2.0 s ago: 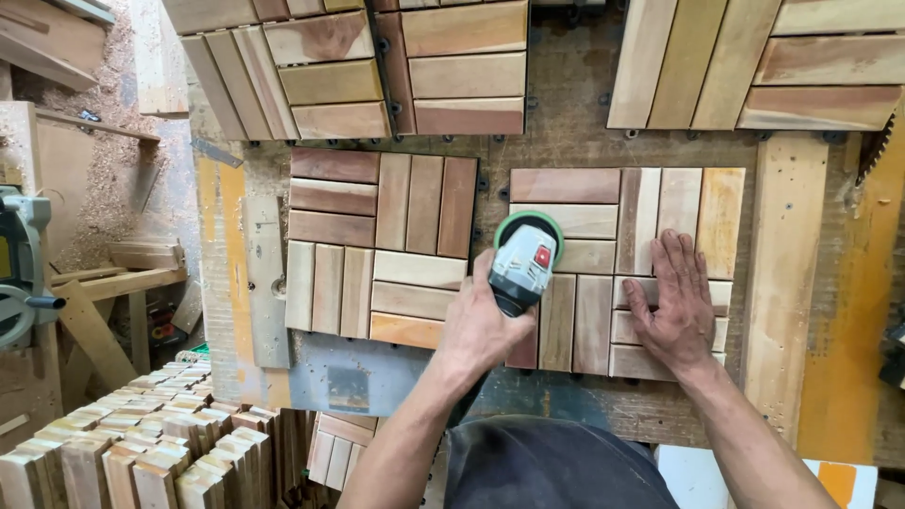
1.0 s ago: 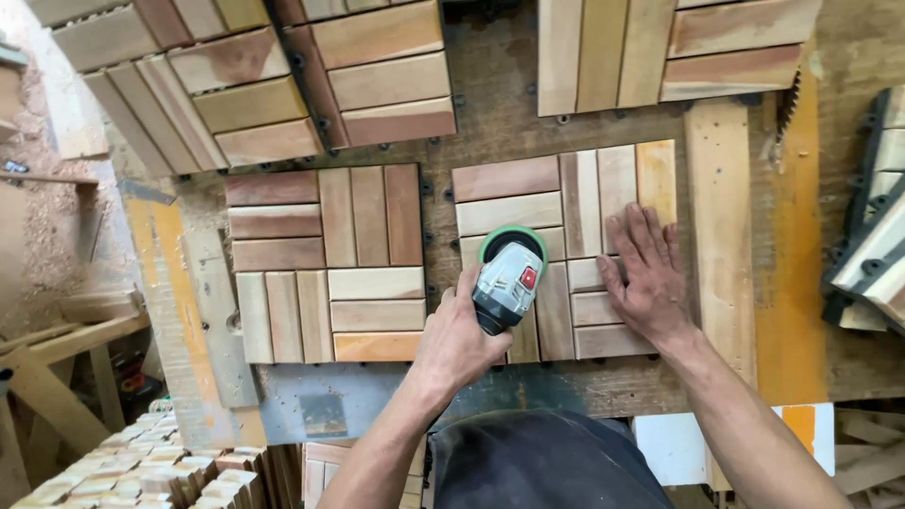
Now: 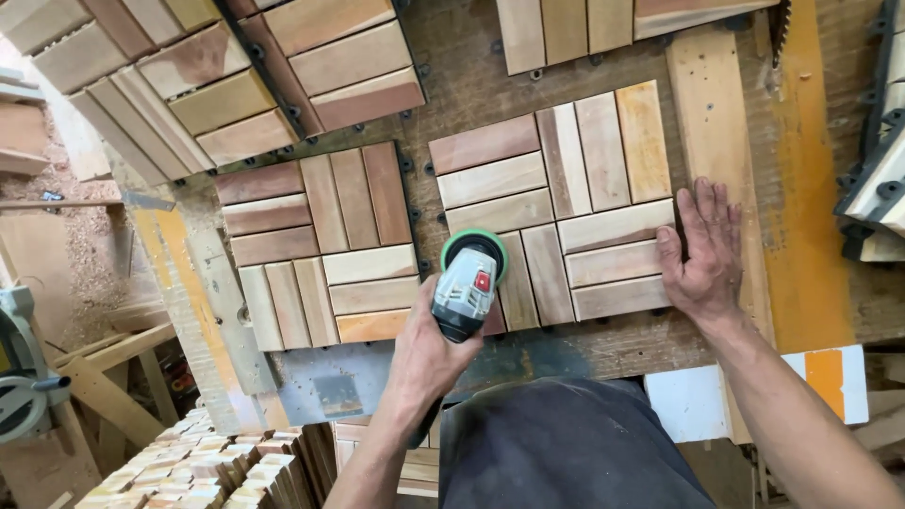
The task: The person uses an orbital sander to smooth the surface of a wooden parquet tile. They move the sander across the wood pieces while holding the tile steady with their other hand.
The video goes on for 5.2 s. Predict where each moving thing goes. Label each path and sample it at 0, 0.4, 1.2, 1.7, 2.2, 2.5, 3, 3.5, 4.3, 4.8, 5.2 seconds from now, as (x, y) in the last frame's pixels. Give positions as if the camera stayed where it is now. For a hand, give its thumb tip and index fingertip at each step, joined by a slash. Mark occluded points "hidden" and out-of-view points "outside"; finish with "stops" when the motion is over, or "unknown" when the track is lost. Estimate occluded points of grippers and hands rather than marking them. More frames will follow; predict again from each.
grey and black power sander with green pad: (465, 294) (462, 319) (508, 315) (577, 268) (624, 260) (631, 284) (587, 310) (476, 273) (442, 183) (508, 137) (481, 138)
left hand: (479, 332)/(441, 275) (467, 362)/(445, 301) (514, 359)/(486, 295) (578, 314)/(553, 245) (617, 309)/(600, 235) (620, 328)/(609, 258) (583, 356)/(565, 282) (491, 312)/(450, 254) (462, 224)/(417, 178) (521, 185)/(476, 133) (499, 186)/(453, 134)
right hand: (665, 233)/(685, 192) (665, 231)/(684, 193) (659, 230)/(682, 192) (746, 222)/(769, 184) (742, 221)/(761, 185) (734, 223)/(757, 184) (756, 229)/(775, 191) (720, 227)/(750, 190) (619, 248)/(645, 197) stops

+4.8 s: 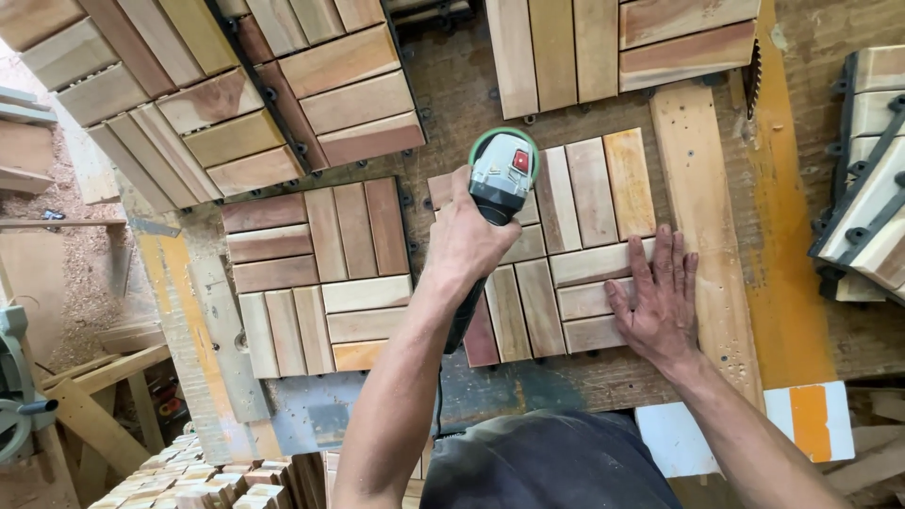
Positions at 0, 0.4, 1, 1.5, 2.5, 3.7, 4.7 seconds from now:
grey and black power sander with green pad: (501, 180) (476, 180) (473, 181) (546, 191) (495, 296) (467, 340) (622, 344)
left hand: (513, 225)/(471, 175) (492, 226)/(450, 175) (489, 225)/(445, 176) (559, 234)/(519, 186) (502, 337)/(470, 278) (483, 376)/(445, 318) (608, 389)/(599, 316)
right hand: (606, 284)/(631, 238) (606, 283)/(633, 238) (606, 282)/(635, 236) (604, 282)/(643, 236) (573, 210)/(571, 162) (581, 369)/(613, 319) (705, 351)/(747, 314)

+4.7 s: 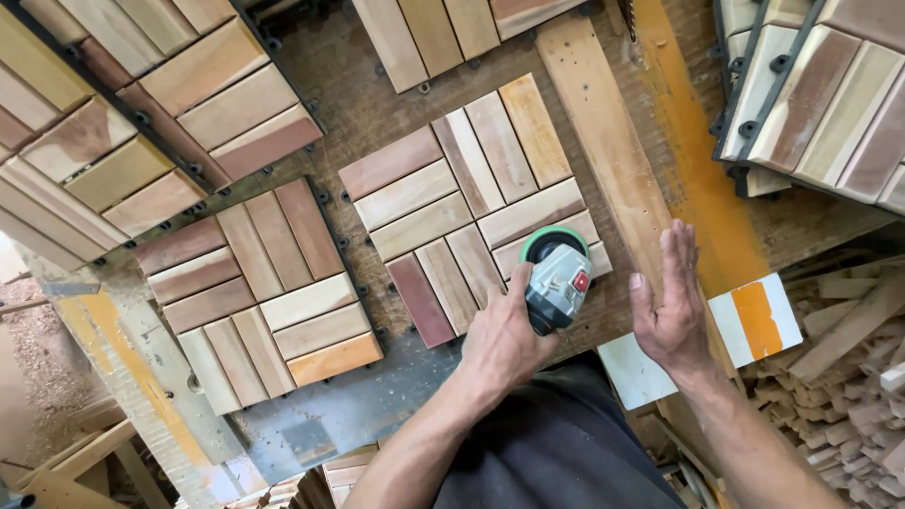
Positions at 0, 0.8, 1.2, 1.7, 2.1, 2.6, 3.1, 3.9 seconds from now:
grey and black power sander with green pad: (556, 288) (440, 280) (421, 332) (451, 358) (456, 274) (433, 280) (433, 256) (522, 196)
left hand: (551, 335)/(530, 267) (457, 317)/(414, 265) (437, 369)/(397, 318) (461, 403)/(426, 341) (463, 321)/(430, 262) (450, 320)/(401, 266) (471, 280)/(404, 248) (353, 294)/(327, 287)
right hand: (638, 276)/(665, 230) (542, 272)/(545, 228) (508, 262)/(496, 221) (497, 256)/(482, 219) (523, 233)/(520, 189) (501, 339)/(491, 281) (413, 382)/(445, 284) (512, 264)/(545, 222)

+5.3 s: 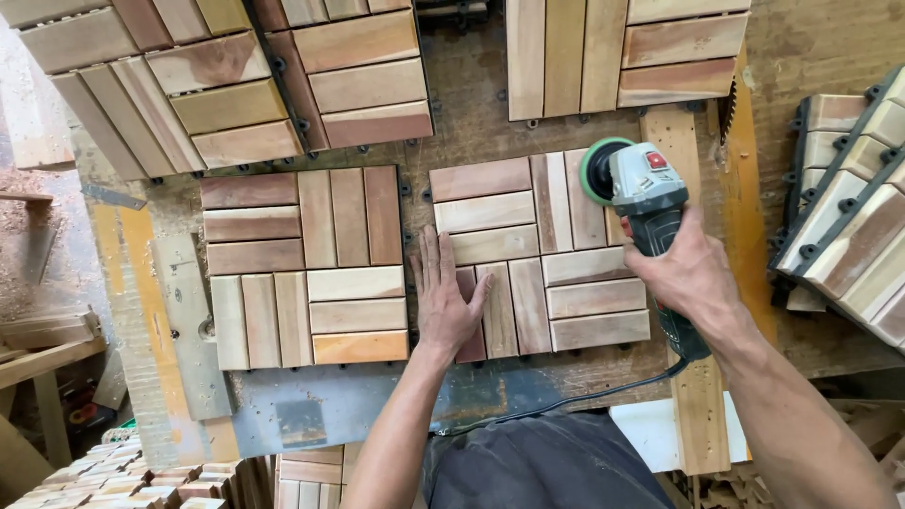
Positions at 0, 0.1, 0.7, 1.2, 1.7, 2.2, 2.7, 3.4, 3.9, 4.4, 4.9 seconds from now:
grey and black power sander with green pad: (651, 198) (638, 189) (555, 196) (631, 187) (508, 190) (600, 211) (654, 226) (649, 258) (673, 225) (656, 246) (663, 305)
left hand: (495, 277)/(443, 233) (491, 280)/(439, 237) (472, 297)/(432, 265) (495, 293)/(451, 255) (474, 293)/(434, 260) (470, 297)/(437, 268) (474, 299)/(445, 266) (475, 299)/(445, 268) (512, 276)/(475, 229) (552, 218)/(543, 164) (593, 190)/(620, 153)
right hand: (621, 251)/(669, 225) (610, 246)/(660, 216) (556, 250)/(592, 207) (614, 243)/(651, 219) (517, 236)/(551, 197) (606, 262)/(638, 223) (649, 268)/(700, 238) (651, 300)/(690, 253) (668, 270)/(711, 236) (663, 285)/(700, 256) (669, 346)/(706, 315)

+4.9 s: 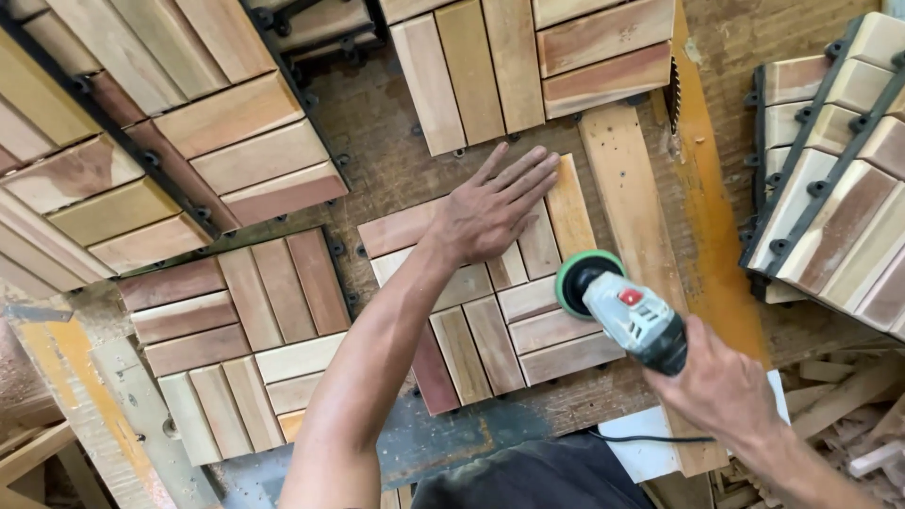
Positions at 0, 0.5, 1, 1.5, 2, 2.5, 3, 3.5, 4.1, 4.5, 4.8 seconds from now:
grey and black power sander with green pad: (635, 320) (654, 353) (643, 250) (630, 203) (622, 204) (609, 212) (540, 229) (465, 237) (420, 251) (418, 240) (430, 233)
left hand: (538, 215)/(559, 171) (533, 268)/(544, 223) (541, 344)/(518, 279) (518, 310)/(451, 261) (514, 311)/(447, 261) (511, 312)/(445, 265) (494, 308)/(414, 266) (508, 368)/(454, 313) (505, 393)/(469, 332) stops
right hand: (645, 367)/(682, 325) (652, 407)/(704, 371) (627, 297)/(687, 275) (610, 255)/(673, 228) (599, 245)/(661, 237) (593, 258)/(655, 232) (536, 274)/(592, 236) (470, 285)/(517, 237) (450, 300)/(474, 249) (442, 291)/(471, 231) (451, 281)/(484, 237)

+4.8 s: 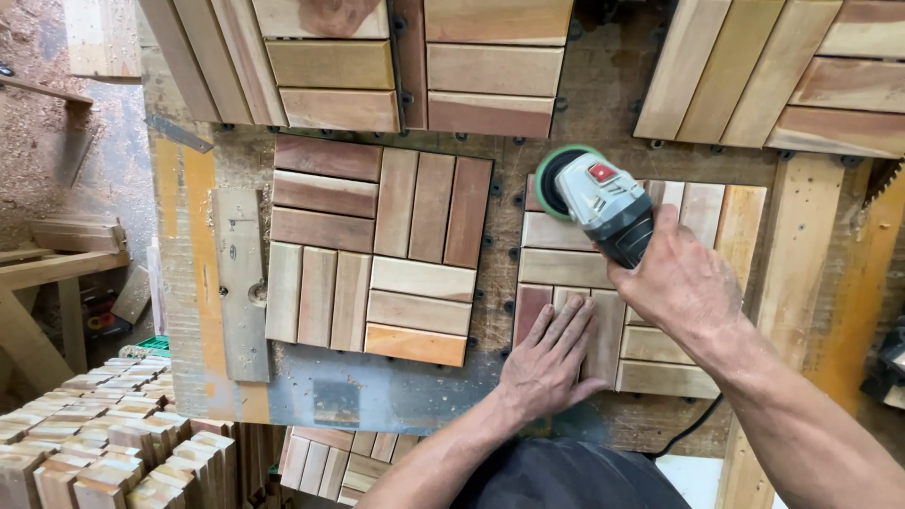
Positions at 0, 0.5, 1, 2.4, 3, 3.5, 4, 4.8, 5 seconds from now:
grey and black power sander with green pad: (608, 206) (667, 227) (700, 239) (660, 233) (583, 235) (586, 233) (595, 229) (582, 238) (573, 247)
left hand: (613, 383)/(595, 315) (596, 327)/(576, 274) (577, 251)/(556, 195) (585, 360)/(587, 320) (599, 380)/(589, 323) (600, 379)/(590, 323) stops
right hand: (613, 259)/(662, 230) (655, 274)/(715, 255) (665, 283)/(750, 266) (626, 263)/(689, 210) (564, 268)/(616, 209) (565, 268)/(618, 209) (573, 265)/(629, 203) (563, 269)/(617, 205) (555, 277)/(604, 214)

